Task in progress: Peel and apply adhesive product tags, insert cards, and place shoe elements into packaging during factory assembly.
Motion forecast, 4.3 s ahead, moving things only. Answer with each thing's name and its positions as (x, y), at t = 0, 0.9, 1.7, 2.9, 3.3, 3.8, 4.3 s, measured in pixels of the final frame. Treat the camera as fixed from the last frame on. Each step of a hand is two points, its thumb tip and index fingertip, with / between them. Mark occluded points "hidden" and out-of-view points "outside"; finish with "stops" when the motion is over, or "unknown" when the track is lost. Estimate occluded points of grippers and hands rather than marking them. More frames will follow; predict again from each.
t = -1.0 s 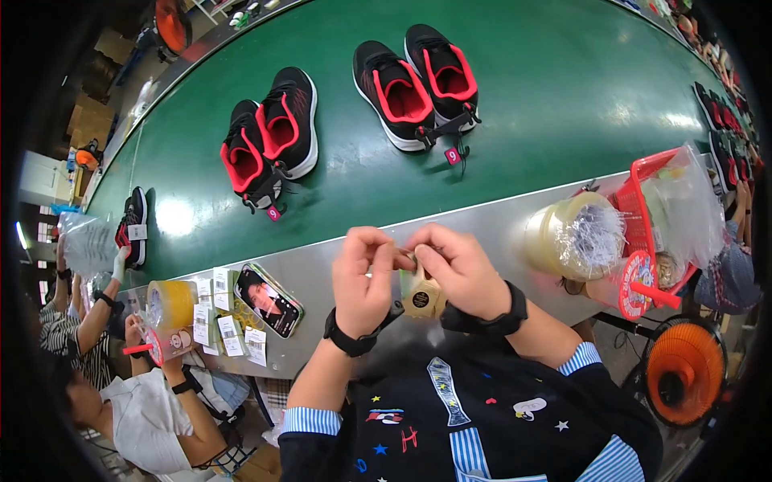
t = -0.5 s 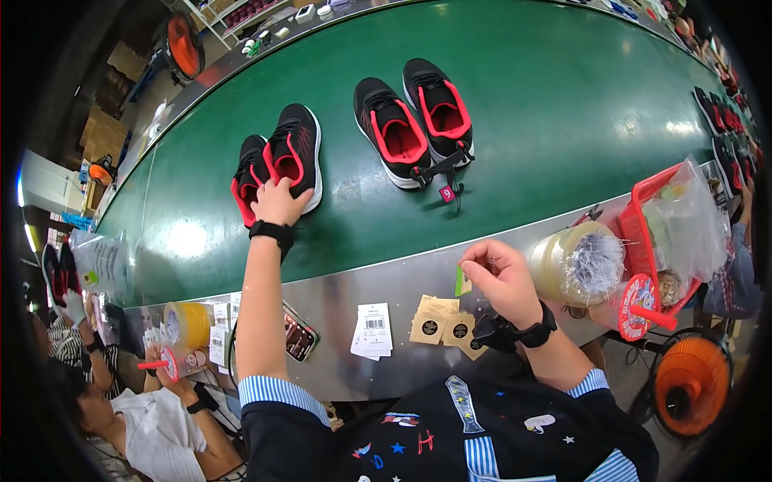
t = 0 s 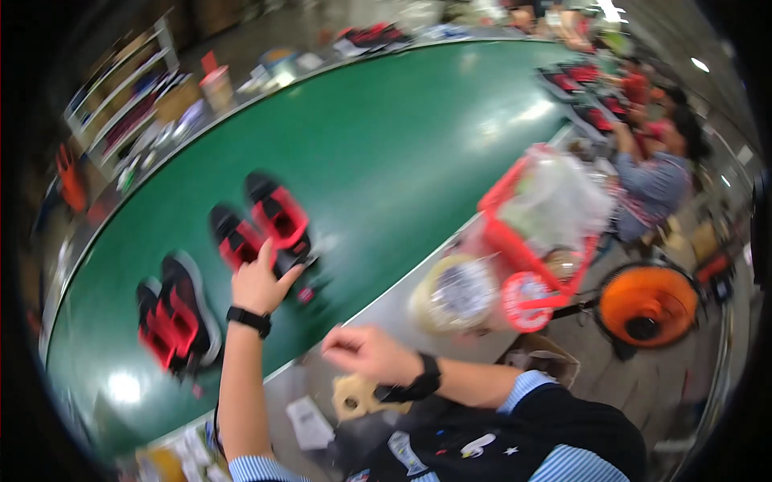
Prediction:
pair of black and red sneakers: (261, 227) (228, 296) (213, 306) (201, 325) (199, 332) (196, 335) (186, 441)
left hand: (298, 272)/(267, 243) (235, 297)/(232, 287) (243, 276)/(242, 275) (230, 285)/(233, 281) (222, 297)/(215, 289) (220, 299)/(212, 294) outside
right hand: (328, 356)/(330, 353) (267, 271)/(267, 272) (253, 272)/(253, 271) (237, 266)/(237, 264) (235, 285)/(232, 282) (225, 281)/(225, 278) (261, 450)/(257, 456)

